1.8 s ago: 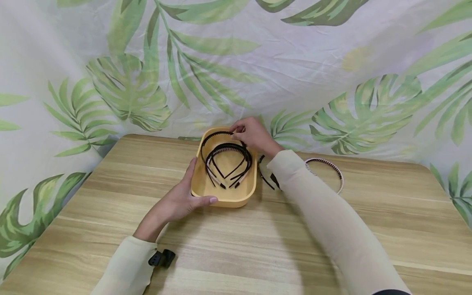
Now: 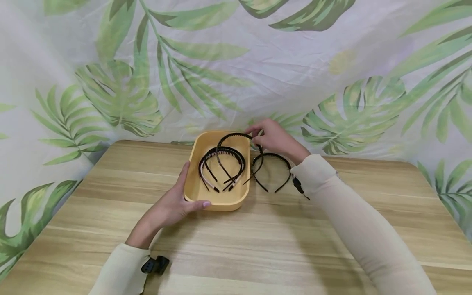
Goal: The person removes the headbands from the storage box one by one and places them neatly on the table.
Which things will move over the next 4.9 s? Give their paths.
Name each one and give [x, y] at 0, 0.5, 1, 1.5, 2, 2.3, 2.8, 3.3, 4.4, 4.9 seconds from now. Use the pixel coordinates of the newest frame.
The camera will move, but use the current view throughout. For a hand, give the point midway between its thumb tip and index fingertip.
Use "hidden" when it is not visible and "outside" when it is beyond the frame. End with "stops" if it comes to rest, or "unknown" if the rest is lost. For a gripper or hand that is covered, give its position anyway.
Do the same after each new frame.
black headband: [240, 156] [262, 158] [289, 161] [313, 166] [333, 171] [342, 173] [353, 177] [361, 179] [361, 184] [361, 186]
right hand: [240, 138] [262, 139] [285, 141] [308, 145] [325, 151] [333, 153] [344, 157] [352, 160] [356, 166] [355, 168]

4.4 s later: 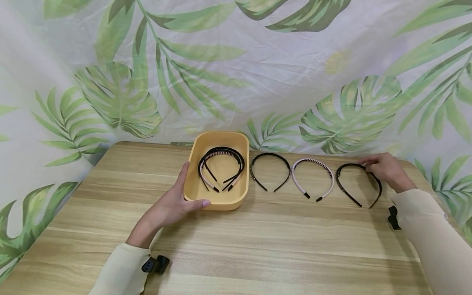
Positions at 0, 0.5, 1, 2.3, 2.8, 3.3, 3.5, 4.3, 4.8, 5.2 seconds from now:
right hand: [354, 165] [353, 166] [353, 166] [326, 150] [307, 146] [284, 145] [275, 145] [246, 143] [231, 144] [224, 142]

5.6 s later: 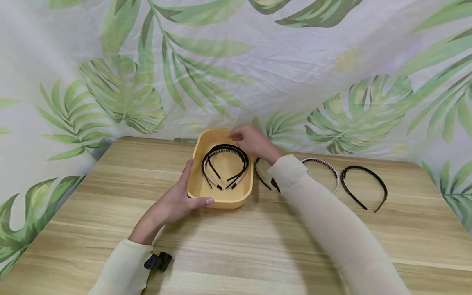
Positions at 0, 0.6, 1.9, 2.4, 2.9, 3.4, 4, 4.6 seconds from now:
right hand: [225, 139] [222, 140] [218, 144] stops

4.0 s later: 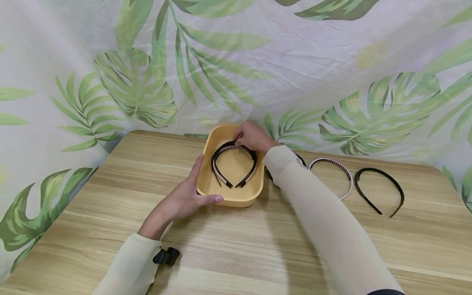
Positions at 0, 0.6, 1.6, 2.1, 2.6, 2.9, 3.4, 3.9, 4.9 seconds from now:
black toothed headband: [235, 161] [235, 160] [235, 156] [238, 155] [249, 156] [256, 157] [263, 160] [273, 168] [288, 199]
right hand: [226, 143] [227, 141] [230, 135] [232, 131] [243, 131] [251, 132] [259, 136] [270, 144] [283, 172]

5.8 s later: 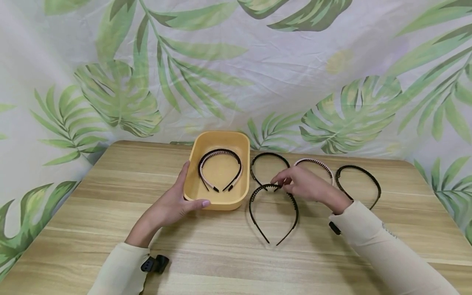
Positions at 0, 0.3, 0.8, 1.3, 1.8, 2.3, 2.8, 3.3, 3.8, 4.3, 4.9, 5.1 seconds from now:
right hand: [268, 185] [266, 188] [265, 191] [264, 193] [263, 193] [264, 190] [261, 183] [250, 175] [238, 169] [229, 164] [222, 157] [221, 154]

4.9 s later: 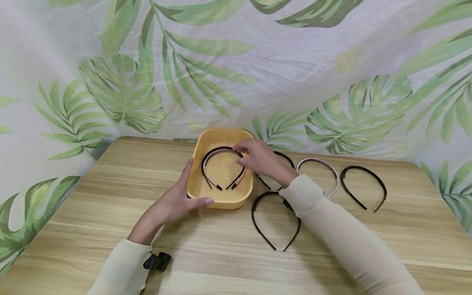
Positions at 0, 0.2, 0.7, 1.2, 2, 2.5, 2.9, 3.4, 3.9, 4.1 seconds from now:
right hand: [226, 155] [225, 152] [220, 150] [216, 149] [215, 146] [214, 146] [215, 147] stops

